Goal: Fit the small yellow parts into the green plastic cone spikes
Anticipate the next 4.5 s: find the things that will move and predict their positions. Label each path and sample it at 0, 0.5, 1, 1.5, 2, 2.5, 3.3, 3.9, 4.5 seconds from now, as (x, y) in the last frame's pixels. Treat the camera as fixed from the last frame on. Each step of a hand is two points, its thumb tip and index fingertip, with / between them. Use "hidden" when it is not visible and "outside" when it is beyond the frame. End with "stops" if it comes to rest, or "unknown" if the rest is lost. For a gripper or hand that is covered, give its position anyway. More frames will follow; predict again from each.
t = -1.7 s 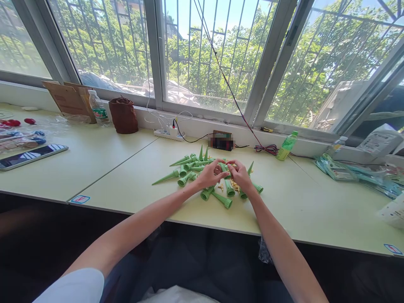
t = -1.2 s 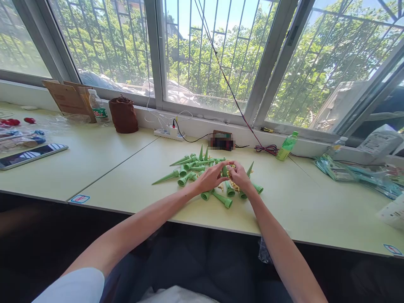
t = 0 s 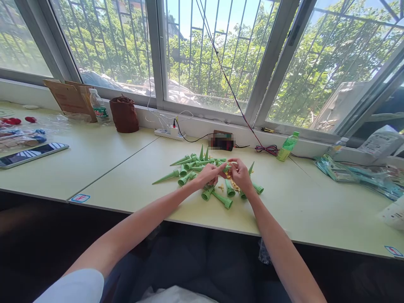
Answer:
left hand: (226, 163)/(227, 178) (231, 173)/(225, 178) (232, 173)/(226, 177) (229, 172)/(228, 173) (226, 170)/(230, 165) (226, 160)/(223, 177) (229, 174)/(223, 176) (226, 166)/(224, 165) (229, 164)/(224, 167)

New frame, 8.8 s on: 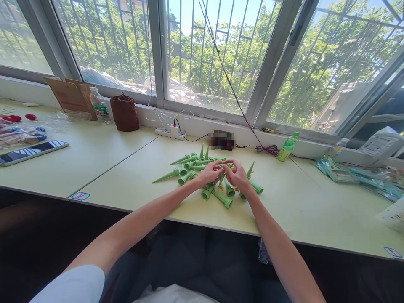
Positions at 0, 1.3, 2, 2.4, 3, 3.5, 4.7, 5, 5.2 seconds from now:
green plastic cone spike: (222, 176) (215, 172) (214, 172) (215, 171) (215, 171) (215, 171) (216, 171) stops
left hand: (228, 168)/(228, 165) (219, 165)/(221, 160) stops
right hand: (224, 165)/(224, 164) (222, 184)/(219, 181) (222, 181)/(220, 178) (225, 177)/(222, 175) (226, 175)/(223, 173) (224, 176)/(220, 174) (225, 175)/(220, 175) (225, 171)/(222, 171) (224, 171)/(222, 172)

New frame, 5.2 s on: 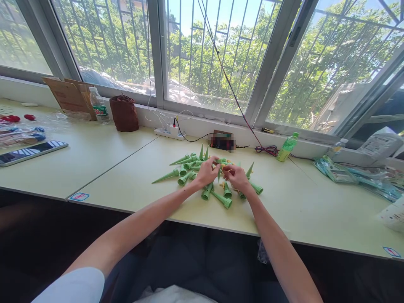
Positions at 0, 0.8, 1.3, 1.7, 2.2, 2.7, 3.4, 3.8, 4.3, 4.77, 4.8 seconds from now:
right hand: (224, 171)/(222, 172) (223, 172)/(222, 172) (228, 167)/(225, 165) (229, 167)/(226, 166) (227, 166)/(226, 166) (227, 164)/(228, 165) (226, 165)/(227, 166) (225, 167)/(225, 167) (225, 166)/(225, 169) stops

